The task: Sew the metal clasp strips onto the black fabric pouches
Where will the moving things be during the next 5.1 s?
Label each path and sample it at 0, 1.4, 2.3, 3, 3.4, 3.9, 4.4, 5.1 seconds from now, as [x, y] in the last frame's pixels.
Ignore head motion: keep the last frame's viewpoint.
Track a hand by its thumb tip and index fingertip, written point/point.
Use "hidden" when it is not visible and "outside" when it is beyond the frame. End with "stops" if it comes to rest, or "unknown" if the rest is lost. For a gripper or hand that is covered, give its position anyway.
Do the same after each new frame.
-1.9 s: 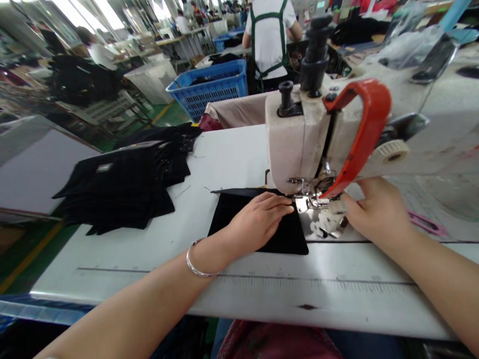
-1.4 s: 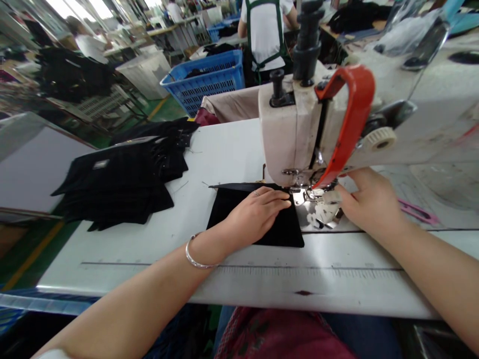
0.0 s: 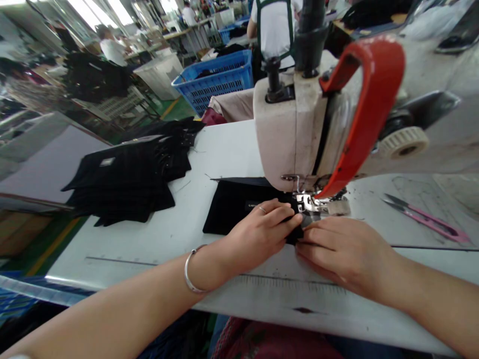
black fabric pouch with clasp strip: [251, 209] [254, 195] [246, 179] [237, 193] [282, 269] [274, 260] [275, 254] [279, 254]
left hand: [291, 235]/[304, 221] [289, 226]/[298, 226] [286, 199]/[292, 203] [282, 203]/[292, 204] [279, 222]/[297, 213] [280, 221]/[296, 212] [255, 273]/[265, 277] [301, 320]/[315, 309]
right hand: [305, 252]/[299, 252] [315, 233]/[302, 227] [308, 222]/[297, 211] [309, 225]/[298, 215] [316, 229]/[303, 224] [316, 228]/[298, 219] [319, 283]/[309, 262] [331, 335]/[317, 331]

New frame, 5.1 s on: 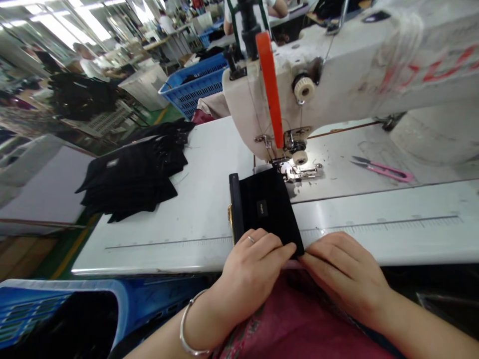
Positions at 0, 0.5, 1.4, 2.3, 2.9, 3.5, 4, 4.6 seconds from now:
black fabric pouch with clasp strip: [266, 213] [264, 213] [264, 213] [260, 207] [255, 182] [248, 161] [245, 150] [238, 152]
left hand: [287, 255]/[298, 247] [282, 248]/[295, 245] [289, 262]/[297, 252] [289, 258]/[294, 236] [272, 221]/[282, 222] [268, 190]/[279, 190] [270, 177]/[277, 178] [267, 175]/[275, 176]
right hand: [311, 263]/[299, 261] [312, 264]/[304, 257] [311, 267]/[303, 259] [309, 259]/[294, 255] [299, 227]/[284, 221] [288, 195]/[282, 187] [288, 188]/[281, 181] [289, 188]/[282, 182]

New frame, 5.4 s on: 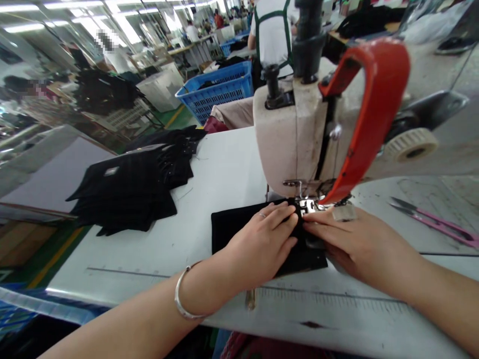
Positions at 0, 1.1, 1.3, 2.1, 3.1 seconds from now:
black fabric pouch with clasp strip: [266, 239] [253, 209] [251, 204] [256, 203] [252, 194]
left hand: [298, 246]/[302, 226] [298, 236]/[302, 218] [300, 233]/[300, 213] [298, 230]/[301, 227] [296, 216]/[299, 220]
right hand: [325, 237]/[306, 230] [323, 230]/[301, 218] [328, 225]/[313, 216] [316, 228]/[308, 225] [316, 216]/[304, 217]

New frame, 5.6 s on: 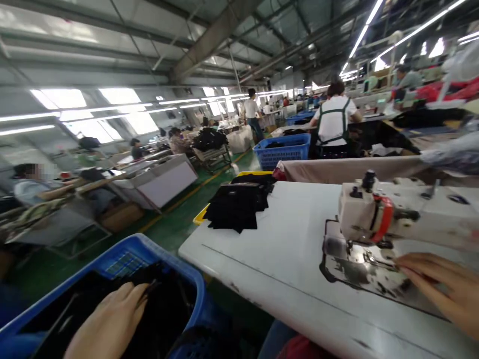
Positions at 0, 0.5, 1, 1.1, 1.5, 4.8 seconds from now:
black fabric pouch with clasp strip: [236, 199] [233, 199] [227, 184] [300, 266] [320, 304] [302, 287]

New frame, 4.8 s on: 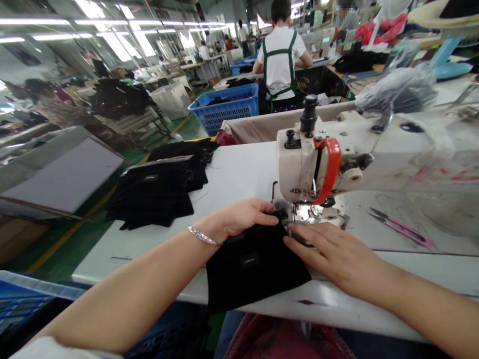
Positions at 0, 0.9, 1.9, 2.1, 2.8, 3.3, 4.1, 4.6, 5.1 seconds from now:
black fabric pouch with clasp strip: [254, 261] [266, 227] [264, 230] [264, 229] [265, 229] [265, 227] [264, 228] [264, 220] [263, 222]
left hand: [284, 224]/[287, 224] [294, 199]/[293, 195] [284, 225]/[300, 218] [284, 225]/[299, 218] [283, 224]/[301, 217] [283, 223]/[301, 216] [282, 224]/[301, 216] [291, 242]/[299, 231] [294, 244]/[301, 237]
right hand: [321, 256]/[294, 245] [304, 239]/[290, 222] unknown

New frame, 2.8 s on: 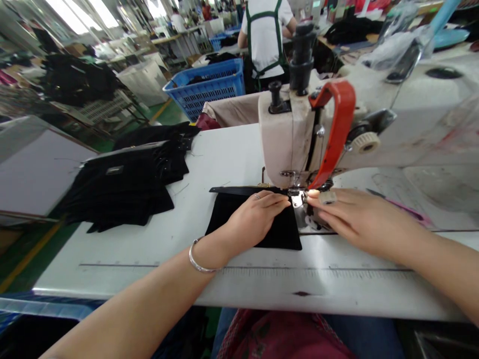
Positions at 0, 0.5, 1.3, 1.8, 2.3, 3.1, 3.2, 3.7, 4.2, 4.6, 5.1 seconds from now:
black fabric pouch with clasp strip: [254, 219] [255, 218] [254, 219] [252, 211] [251, 213] [252, 198] [251, 198] [252, 198] [252, 198] [252, 197] [251, 192]
left hand: [274, 213]/[294, 204] [274, 212]/[293, 202] [273, 213]/[293, 203] [284, 232]/[292, 220] [287, 234]/[294, 225] [290, 221]/[295, 216] [289, 222]/[295, 219] [289, 220]/[296, 220] [289, 220]/[295, 221] [289, 223]/[296, 223] [286, 222]/[294, 221]
right hand: [321, 211]/[309, 205] [308, 201]/[301, 199] [325, 199]/[322, 194] [307, 226]/[309, 219] [301, 247]/[295, 246] [303, 231]/[294, 227] [305, 231]/[294, 227] [310, 229]/[303, 229] [307, 230]/[299, 228] [315, 229]/[302, 229] [308, 227]/[295, 219]

